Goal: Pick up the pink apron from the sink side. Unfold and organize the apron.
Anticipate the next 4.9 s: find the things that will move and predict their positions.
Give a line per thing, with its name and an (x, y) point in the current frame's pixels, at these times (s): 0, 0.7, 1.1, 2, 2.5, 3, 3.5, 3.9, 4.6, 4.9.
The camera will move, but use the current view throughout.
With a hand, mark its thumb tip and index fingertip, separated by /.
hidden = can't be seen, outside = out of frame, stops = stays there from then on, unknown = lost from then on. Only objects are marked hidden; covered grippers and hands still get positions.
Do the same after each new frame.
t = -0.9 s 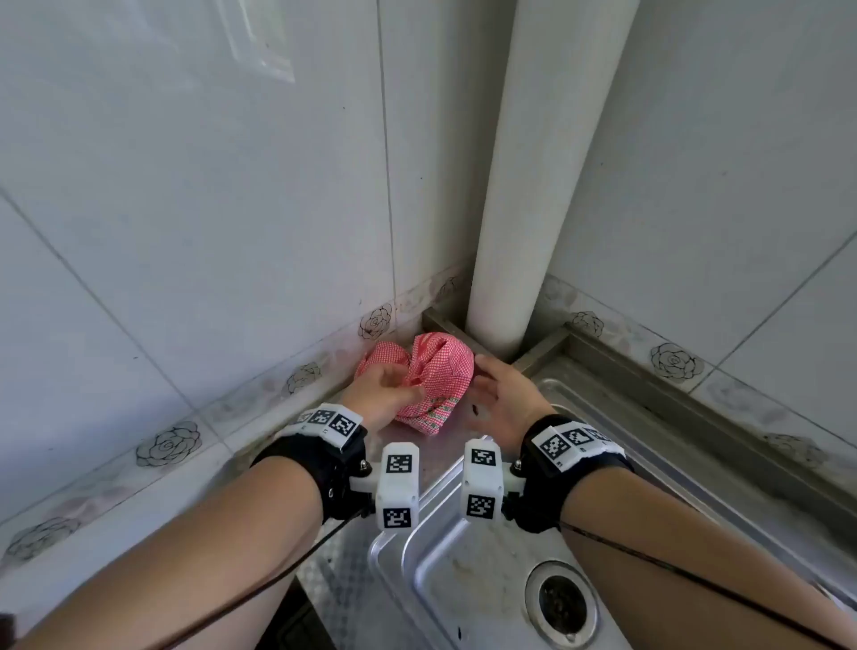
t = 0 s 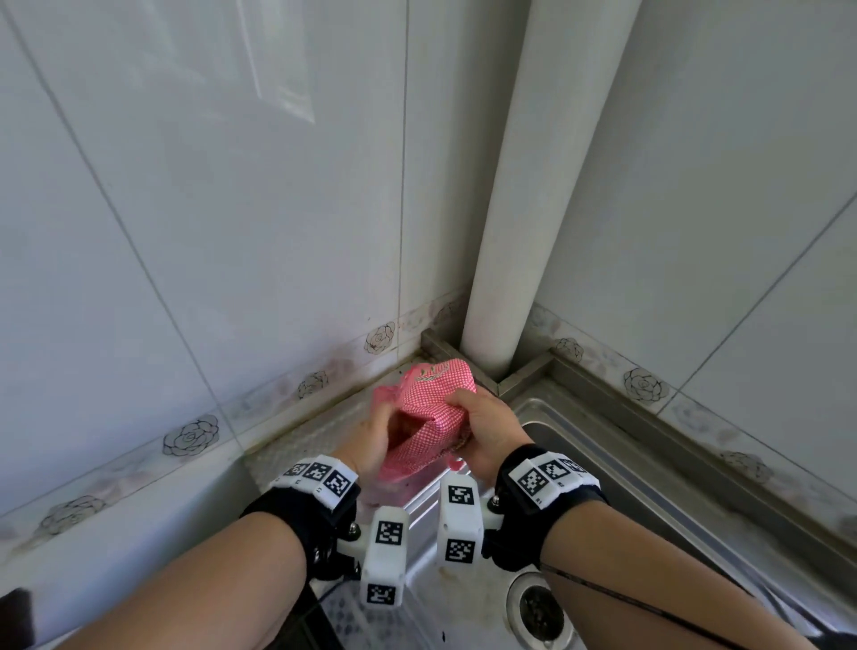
pink checkered apron: (424, 415) (370, 449) (212, 539) outside outside (295, 640) outside hidden outside outside
left hand: (405, 379)/(423, 408) (373, 346)/(332, 264) (185, 467)/(160, 335) outside unknown
right hand: (444, 402)/(442, 393) (361, 521)/(340, 451) (320, 271)/(274, 318) (301, 495)/(256, 512) (400, 442)/(350, 466) (469, 399)/(427, 390) outside (147, 542)/(238, 418) (611, 97)/(443, 313) (539, 123)/(393, 227)

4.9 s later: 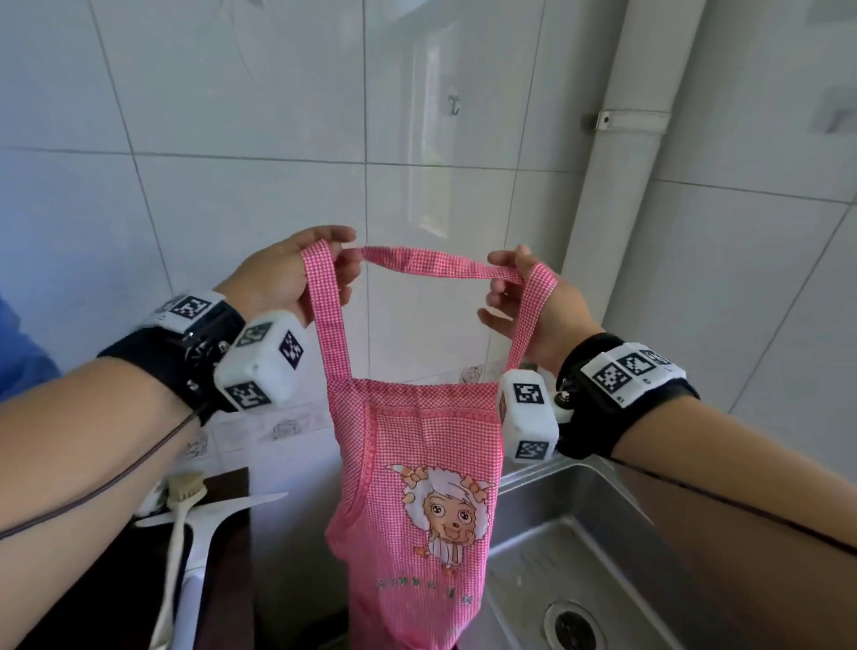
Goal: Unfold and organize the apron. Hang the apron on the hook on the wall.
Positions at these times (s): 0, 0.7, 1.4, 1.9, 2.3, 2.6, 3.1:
pink checkered apron: (422, 523) (410, 402) (436, 288) (429, 287) (418, 338) (413, 374) (397, 426)
left hand: (343, 246)/(356, 238) (414, 159)/(423, 141) (418, 88)/(445, 91) (408, 134)/(436, 113) (414, 222)/(425, 178) (432, 323)/(422, 315) (403, 464)/(397, 435)
right hand: (519, 245)/(489, 261) (465, 185)/(466, 163) (481, 104)/(473, 97) (474, 125)/(463, 118) (457, 209)/(469, 182) (422, 314)/(435, 310) (382, 442)/(392, 439)

